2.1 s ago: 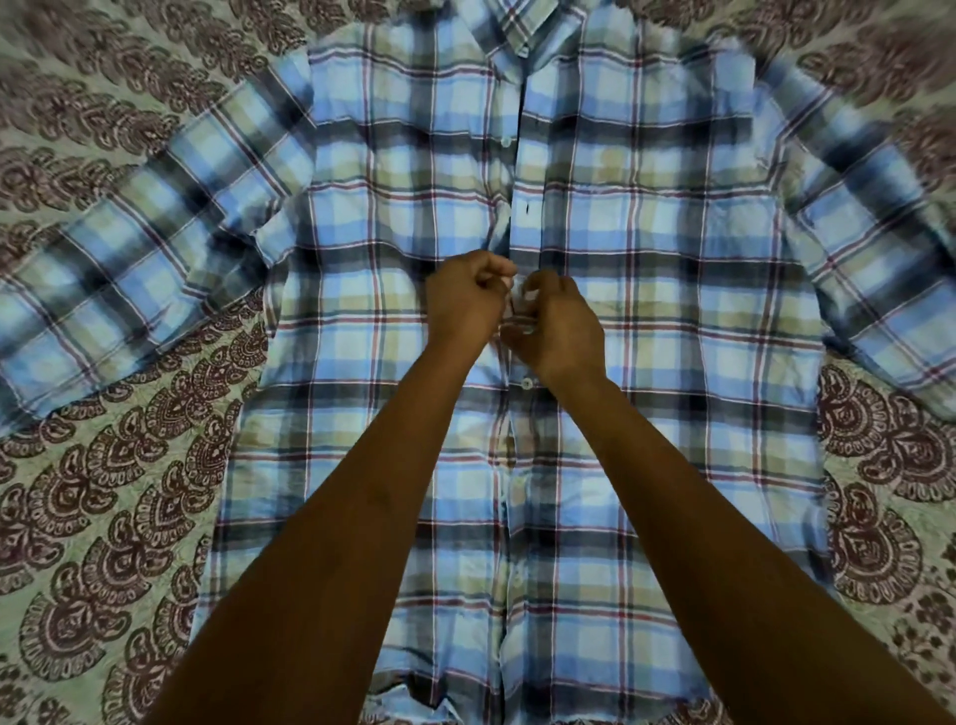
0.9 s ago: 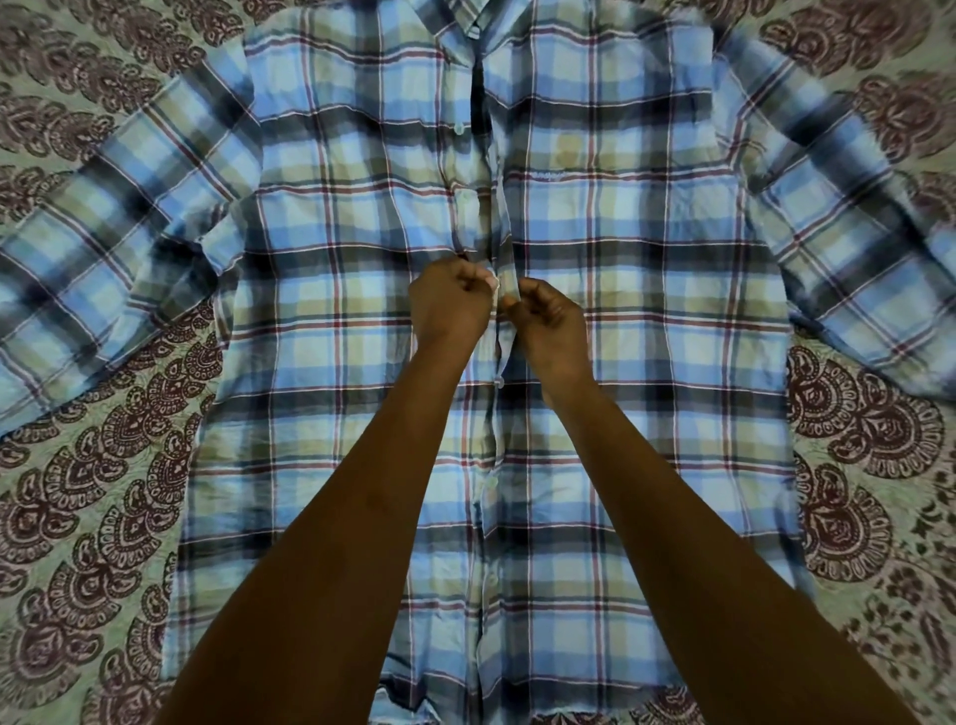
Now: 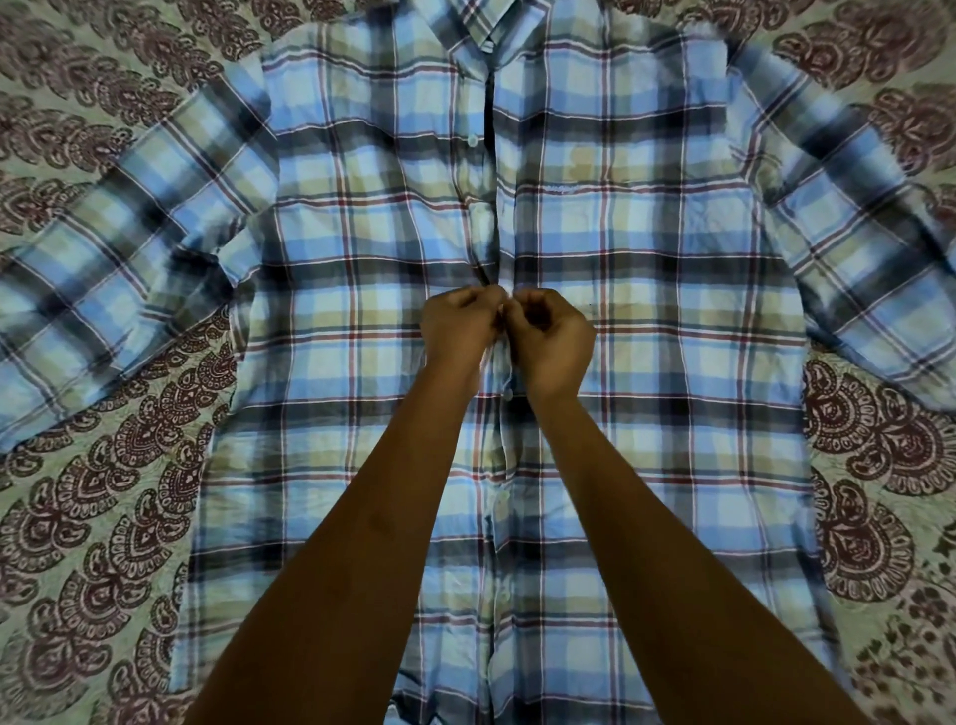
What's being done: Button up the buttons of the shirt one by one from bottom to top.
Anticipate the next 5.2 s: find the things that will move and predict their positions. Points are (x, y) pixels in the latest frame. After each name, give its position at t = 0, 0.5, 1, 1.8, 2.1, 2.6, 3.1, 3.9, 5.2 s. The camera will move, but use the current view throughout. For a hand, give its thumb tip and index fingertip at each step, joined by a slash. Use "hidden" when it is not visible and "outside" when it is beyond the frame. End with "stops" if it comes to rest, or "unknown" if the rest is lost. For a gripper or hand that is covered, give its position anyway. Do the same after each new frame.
blue plaid shirt: (500, 351) (494, 352) (496, 351) (502, 336) (504, 337) (508, 336) (508, 339) (492, 338) (503, 316)
left hand: (501, 297)/(507, 305) (489, 291)/(495, 293) (487, 288)/(491, 286) (467, 206)/(476, 194) (470, 220)/(473, 211) (479, 204)/(491, 200) (495, 195)/(500, 193) (489, 197)/(490, 201) (461, 122)/(482, 118)
right hand: (506, 302)/(502, 305) (512, 290)/(507, 293) (509, 289)/(497, 294) (511, 217)/(512, 208) (518, 222)/(511, 215) (515, 228)/(511, 216) (517, 228)/(514, 213) (503, 211)/(508, 202) (473, 154)/(502, 117)

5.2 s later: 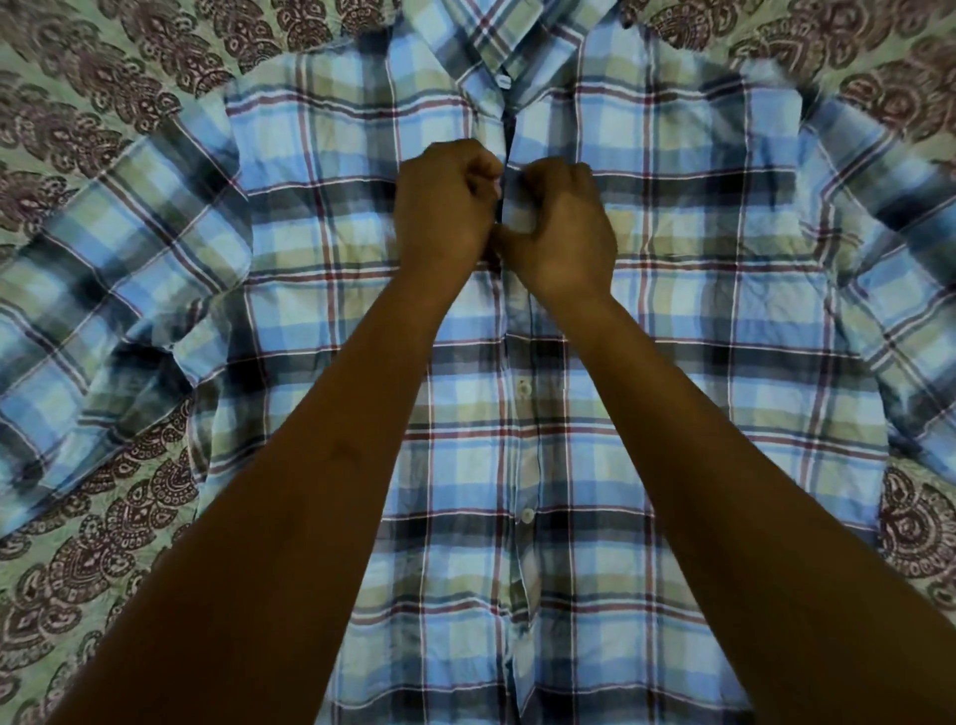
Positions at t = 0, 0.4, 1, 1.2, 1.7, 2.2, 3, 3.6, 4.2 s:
left hand: (474, 185)/(498, 178) (468, 183)/(472, 175) (519, 174)/(526, 165) (518, 182)/(525, 174) (518, 171)/(518, 169) (495, 201)/(507, 183) (494, 186)/(498, 178) (493, 184)/(495, 175) (496, 173)/(491, 169)
right hand: (488, 223)/(522, 177) (526, 198)/(531, 198) (538, 195)/(531, 185) (541, 193)/(528, 185) (543, 190)/(527, 185) (512, 200)/(517, 191) (508, 196)/(520, 193) (518, 190)/(513, 184) (515, 197)/(517, 191)

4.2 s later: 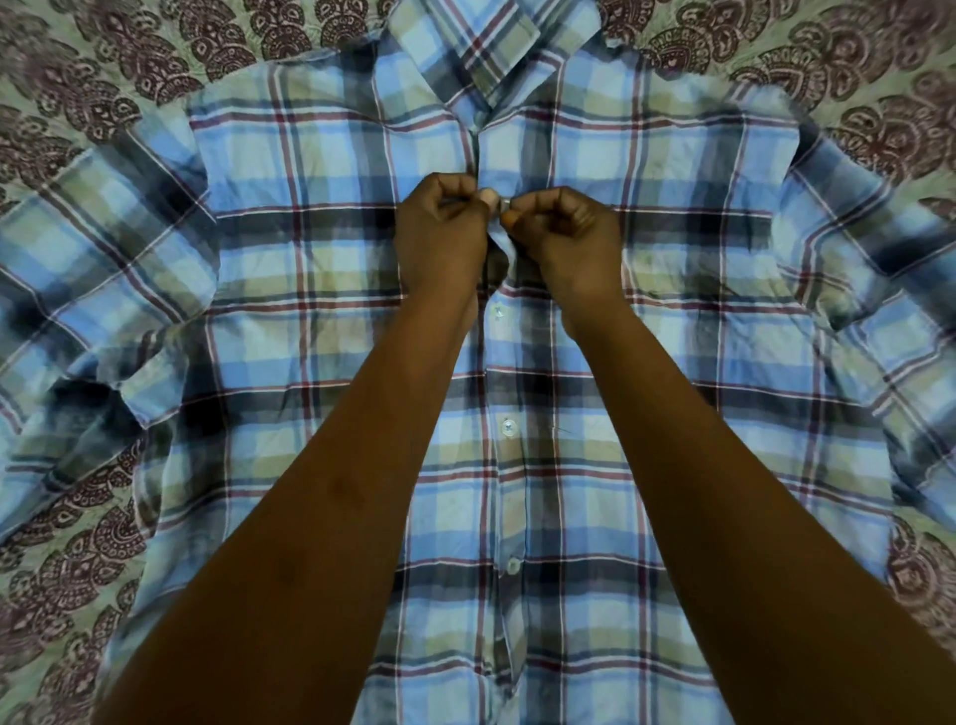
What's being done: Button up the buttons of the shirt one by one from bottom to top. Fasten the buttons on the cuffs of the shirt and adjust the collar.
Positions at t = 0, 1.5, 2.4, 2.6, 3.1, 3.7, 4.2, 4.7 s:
blue plaid shirt: (509, 442) (502, 453) (502, 453) (510, 441) (512, 448) (546, 466) (533, 461) (528, 454)
left hand: (486, 196)/(480, 191) (599, 576)/(585, 525) outside outside outside outside outside outside
right hand: (506, 221)/(508, 215) (703, 631)/(719, 564) outside outside outside outside outside outside

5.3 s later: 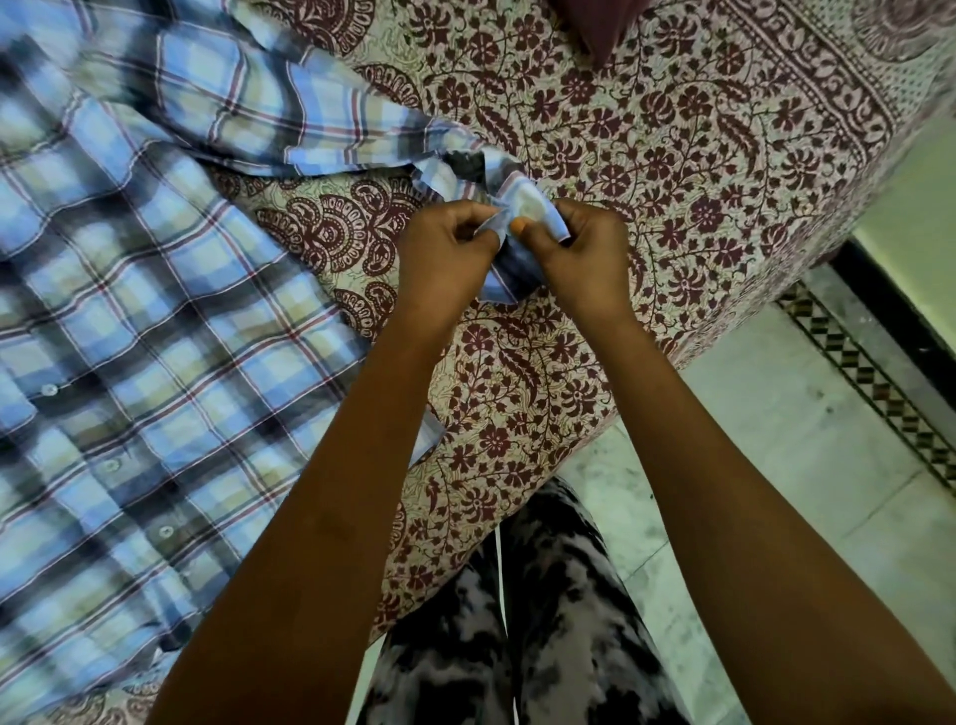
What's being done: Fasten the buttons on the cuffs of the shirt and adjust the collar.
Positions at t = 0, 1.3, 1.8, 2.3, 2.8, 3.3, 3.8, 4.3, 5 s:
blue plaid shirt: (149, 329) (151, 329) (152, 329) (147, 333) (150, 328) (162, 337) (109, 355) stops
left hand: (497, 229)/(511, 219) (496, 222)/(496, 214) (496, 213)/(499, 214) (499, 225)/(506, 222) (519, 224)/(503, 213) (486, 228)/(484, 240) (490, 319)/(469, 290) (189, 679)/(73, 580) outside
right hand: (516, 223)/(515, 230) (512, 222)/(523, 206) (518, 208)/(534, 179) (520, 217)/(518, 208) (625, 226)/(595, 215) (631, 250)/(642, 204) (619, 325)/(649, 267) (348, 714)/(383, 525) outside

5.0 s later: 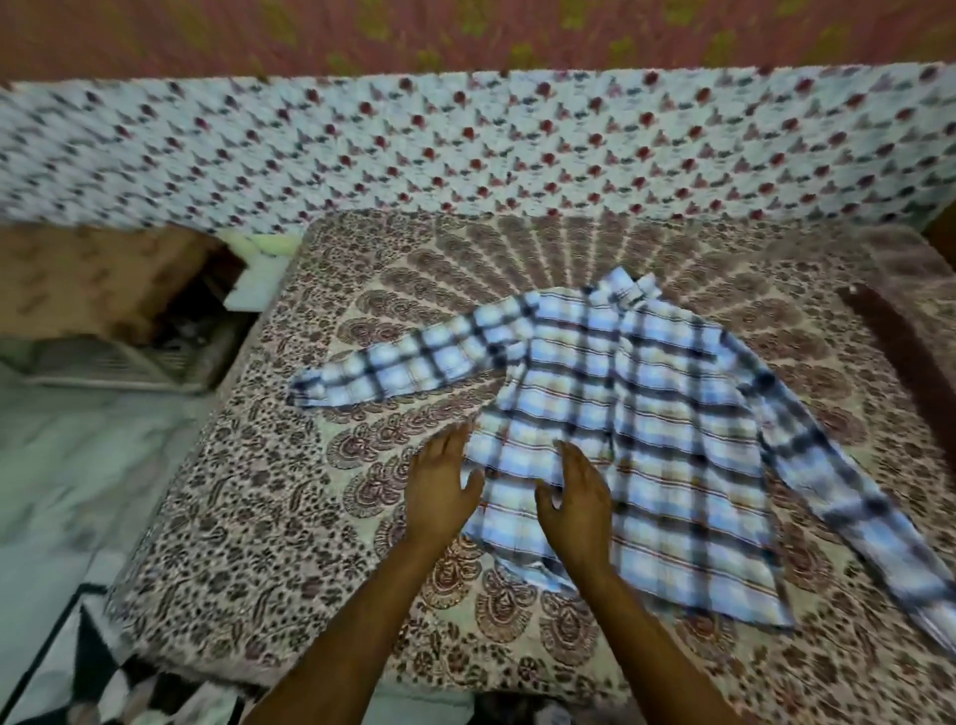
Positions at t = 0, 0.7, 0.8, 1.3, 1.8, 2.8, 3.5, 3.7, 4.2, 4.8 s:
blue plaid shirt: (620, 441) (620, 441) (620, 441) (591, 430) (605, 454) (587, 454) (582, 449) (579, 445) (573, 449) (570, 443)
left hand: (479, 468)/(462, 424) (338, 422)/(341, 395) (327, 413)/(332, 385) (340, 375)/(346, 372) (336, 431)/(336, 419) (357, 432)/(358, 432) (352, 436)/(358, 431) (350, 435)/(357, 432) (351, 430)/(354, 430) (339, 421)/(339, 420)
right hand: (539, 481)/(557, 446) (422, 438)/(427, 422) (408, 447)/(413, 430) (353, 406)/(373, 419) (381, 445)/(383, 441) (364, 437)/(357, 437) (366, 437)/(359, 433) (360, 434)/(361, 434) (364, 429)/(362, 432) (363, 440)/(358, 436)

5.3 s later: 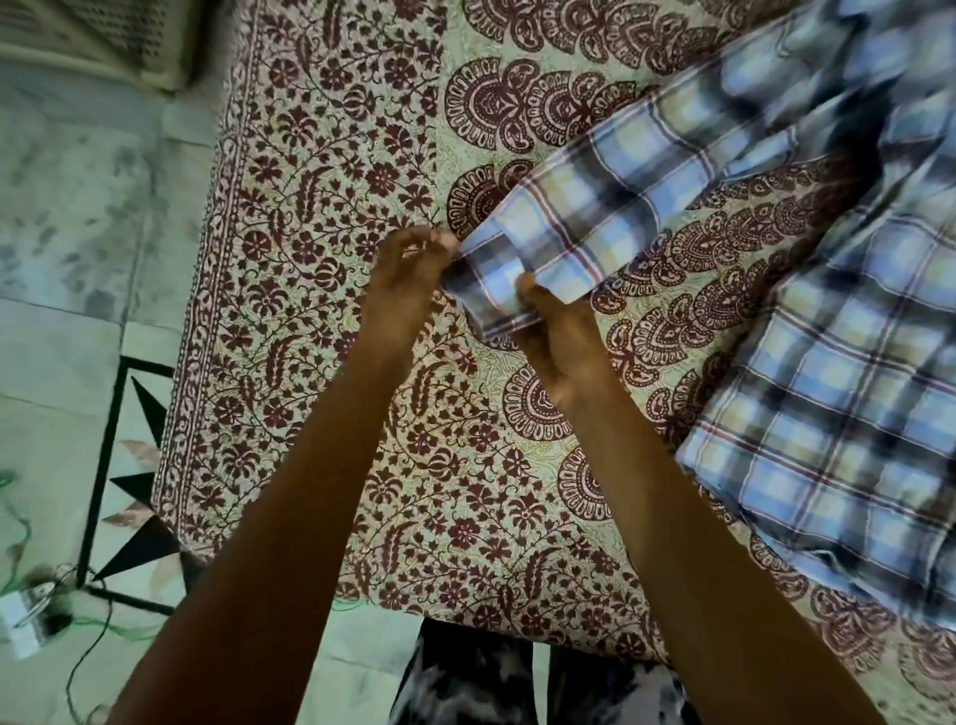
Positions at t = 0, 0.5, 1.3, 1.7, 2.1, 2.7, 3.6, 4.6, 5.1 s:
blue plaid shirt: (859, 321) (847, 300) outside outside outside outside outside outside outside
left hand: (450, 247)/(446, 243) (423, 257)/(385, 223) (666, 283)/(646, 233) outside outside outside outside outside outside
right hand: (515, 282)/(515, 272) (464, 291)/(498, 262) (821, 293)/(823, 257) outside outside outside outside outside outside

